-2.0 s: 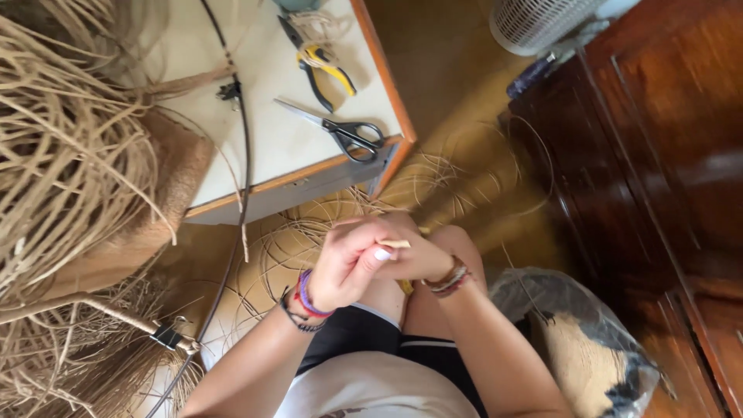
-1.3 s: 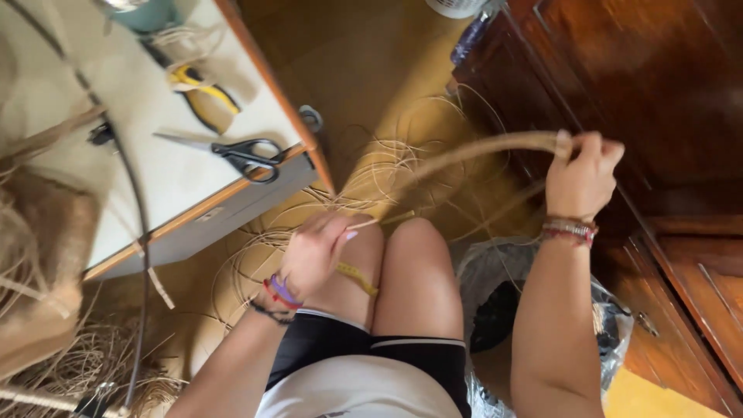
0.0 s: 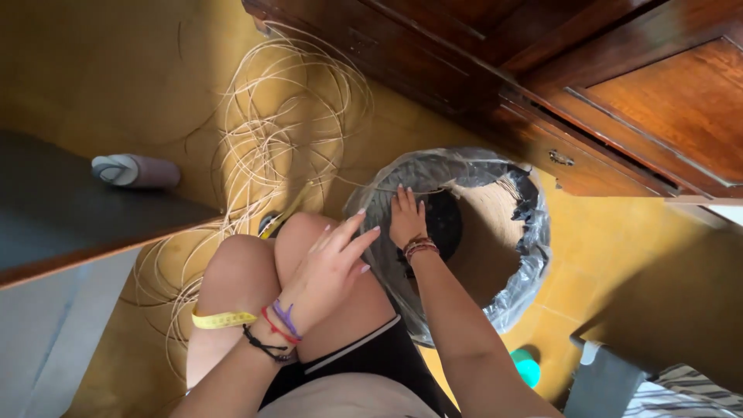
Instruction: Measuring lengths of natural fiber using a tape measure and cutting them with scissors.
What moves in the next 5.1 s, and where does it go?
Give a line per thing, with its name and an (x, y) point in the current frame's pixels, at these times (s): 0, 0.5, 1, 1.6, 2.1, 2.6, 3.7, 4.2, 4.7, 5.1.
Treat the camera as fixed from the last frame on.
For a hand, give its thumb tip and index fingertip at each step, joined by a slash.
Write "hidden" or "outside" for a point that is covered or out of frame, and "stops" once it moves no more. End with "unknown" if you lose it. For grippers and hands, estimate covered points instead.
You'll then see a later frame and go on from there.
long tan fiber strand: (377, 188) (338, 208) (299, 271) (245, 323) (247, 340) (227, 331) (75, 365) (81, 417) outside outside
yellow tape measure: (226, 319) (226, 319) (226, 319) (226, 319) (226, 319) (248, 332) outside outside outside outside
left hand: (365, 267)/(380, 231) (332, 249)/(332, 204) (269, 286)/(271, 281) (198, 360)/(202, 349) (216, 362)/(221, 353) (217, 353)/(218, 348) outside outside outside outside
right hand: (397, 219)/(395, 197) (365, 234)/(341, 218) (324, 276)/(314, 242) (297, 312)/(292, 298) (278, 341)/(273, 330) (253, 336)/(250, 344) (123, 362)/(122, 367) (106, 413)/(135, 401) outside outside

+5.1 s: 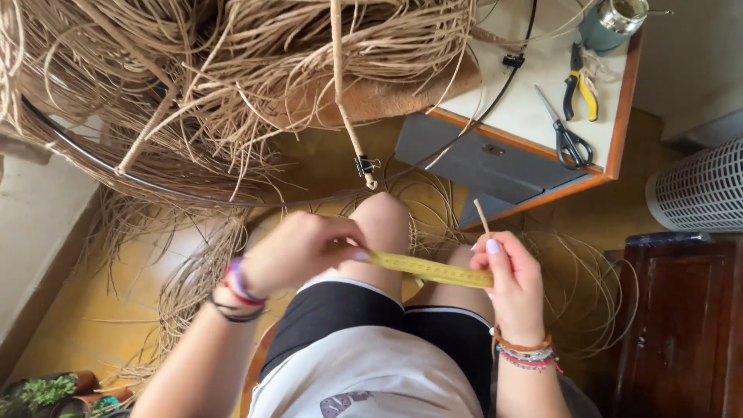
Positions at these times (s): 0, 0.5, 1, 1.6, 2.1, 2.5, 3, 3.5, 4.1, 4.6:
long tan fiber strand: (482, 217) (429, 263) (429, 268) (391, 247) (429, 284) (429, 253) (445, 274) (416, 263) (446, 282) (440, 270)
yellow tape measure: (427, 269) (410, 279) (426, 271) (392, 255) (429, 298) (430, 263) (445, 283) (417, 271) (449, 296) (444, 279)
left hand: (358, 258)/(364, 254) (419, 271)/(417, 251) (422, 260)/(419, 258) (309, 200)/(304, 197) (424, 290)/(420, 284) (354, 250)/(350, 246) (436, 278)/(436, 269) (340, 253)/(342, 251) (440, 286)/(440, 279) (379, 257)/(377, 259)
right hand: (489, 247)/(475, 249) (443, 279)/(427, 272) (434, 284)/(427, 287) (481, 292)/(469, 298) (440, 291)/(433, 304) (521, 275)/(507, 277) (457, 279)/(455, 288) (503, 285)/(491, 291) (458, 288)/(449, 294) (508, 296)/(493, 298)

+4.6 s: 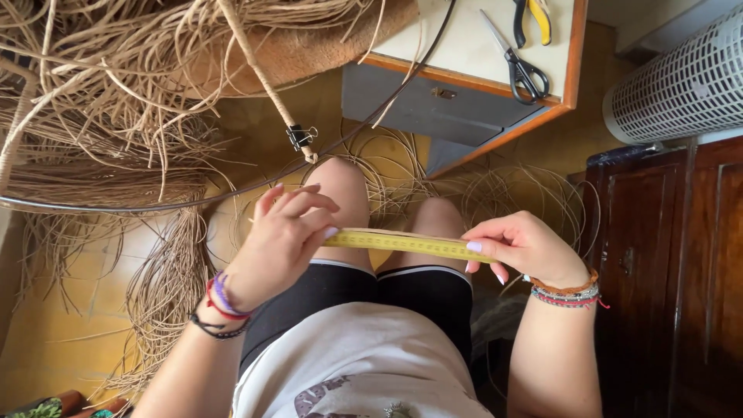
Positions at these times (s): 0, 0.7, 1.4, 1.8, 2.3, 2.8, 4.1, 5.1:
long tan fiber strand: (401, 232) (387, 243) (407, 239) (398, 237) (368, 248) (409, 241) (419, 225) (401, 237)
yellow tape measure: (401, 243) (384, 248) (411, 247) (397, 245) (370, 261) (343, 209) stops
left hand: (333, 231)/(333, 233) (322, 248)/(329, 224) (363, 240)/(360, 238) (343, 237)/(339, 238) (314, 248)/(314, 257) (402, 255)/(403, 265) (329, 248)/(353, 220) (358, 262)/(369, 231)
right hand: (473, 245)/(460, 251) (448, 253)/(442, 263) (457, 247)/(440, 254) (455, 244)/(440, 255) (430, 255)/(414, 258) (421, 251)/(411, 258) (495, 238)/(489, 241) (433, 244)/(428, 242)

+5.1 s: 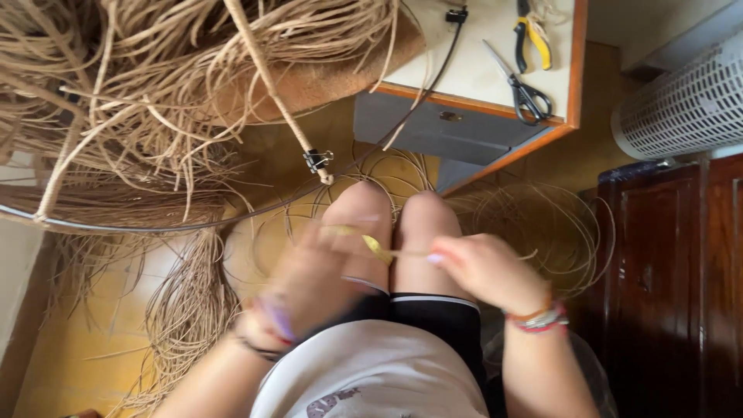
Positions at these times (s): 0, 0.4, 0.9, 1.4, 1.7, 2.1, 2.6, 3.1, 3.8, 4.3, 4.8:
long tan fiber strand: (406, 253) (422, 250) (425, 233) (388, 207) (366, 217) (428, 281) (399, 239) (413, 238) (397, 254) (408, 249) (376, 246)
left hand: (366, 279)/(376, 249) (360, 258)/(359, 255) (401, 250)/(396, 249) (394, 221)/(415, 242) (310, 181)/(340, 210) (443, 321)/(432, 271) (296, 251)/(291, 248) (334, 255)/(339, 240) (341, 263)/(330, 266) (389, 256)/(377, 253) (347, 248)/(352, 241)
right hand: (438, 259)/(434, 257) (472, 252)/(466, 261) (458, 243)/(453, 242) (412, 226)/(398, 192) (416, 247)/(406, 248) (442, 278)/(441, 274) (505, 251)/(500, 258) (497, 251)/(478, 253) (463, 260)/(443, 255) (447, 233)/(430, 251) (404, 246)/(399, 254)

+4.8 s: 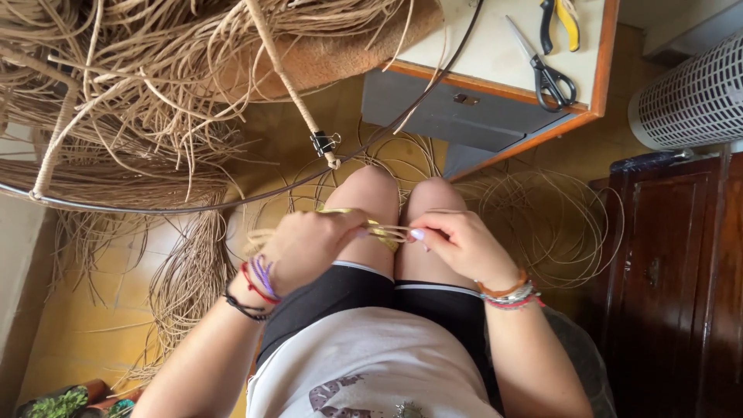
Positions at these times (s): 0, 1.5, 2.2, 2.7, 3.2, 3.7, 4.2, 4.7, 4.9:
long tan fiber strand: (389, 232) (382, 185) (408, 179) (409, 181) (412, 191) (413, 176) (390, 190) (370, 210) (345, 188)
yellow tape measure: (374, 226) (419, 242) (440, 253) (437, 263) (438, 248) (423, 229) (412, 227) (394, 234) (393, 221)
left hand: (358, 232)/(364, 226) (373, 263)/(378, 259) (382, 268)/(390, 264) (373, 280)/(381, 273) (378, 238)/(383, 231) (350, 218)/(357, 209) (419, 229)/(415, 221) (410, 222)/(411, 230) (370, 194)/(373, 206)
right hand: (418, 235)/(412, 242) (436, 209)/(425, 216) (466, 221)/(454, 219) (465, 225)/(453, 228) (459, 223)/(445, 223) (465, 219)/(454, 223) (429, 221)/(413, 207) (411, 226)/(393, 205) (426, 237)/(419, 219)

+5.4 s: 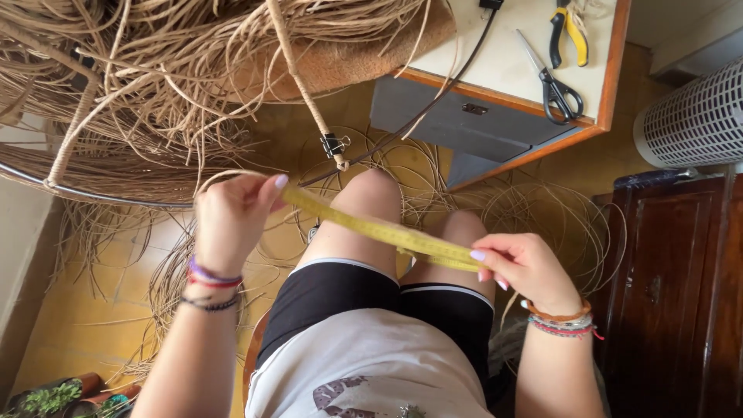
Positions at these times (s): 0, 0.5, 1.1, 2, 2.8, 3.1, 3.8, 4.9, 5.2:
long tan fiber strand: (371, 219) (421, 255) (389, 235) (403, 239) (428, 263) (413, 258) (397, 245) (504, 137) (504, 128)
yellow tape measure: (377, 231) (414, 268) (390, 242) (404, 248) (430, 272) (415, 268) (359, 233) stops
black-handled scissors: (548, 81) (548, 81) (548, 81) (548, 81) (548, 81) (548, 81) (548, 81) (542, 109) (499, 198)
left hand: (282, 178)/(279, 187) (416, 254)/(417, 254) (327, 218)/(337, 199) (330, 224)/(325, 227) (411, 263)/(401, 266) (397, 258)/(390, 264) (388, 255)/(384, 255) (449, 139)/(452, 140) (456, 139)/(460, 140)
right hand: (478, 254)/(468, 259) (429, 260)/(424, 271) (464, 260)/(460, 271) (483, 260)/(477, 271) (454, 272)/(441, 281) (436, 266)/(427, 274) (401, 254)/(402, 259) (531, 153)/(546, 128) (470, 250)/(465, 218)

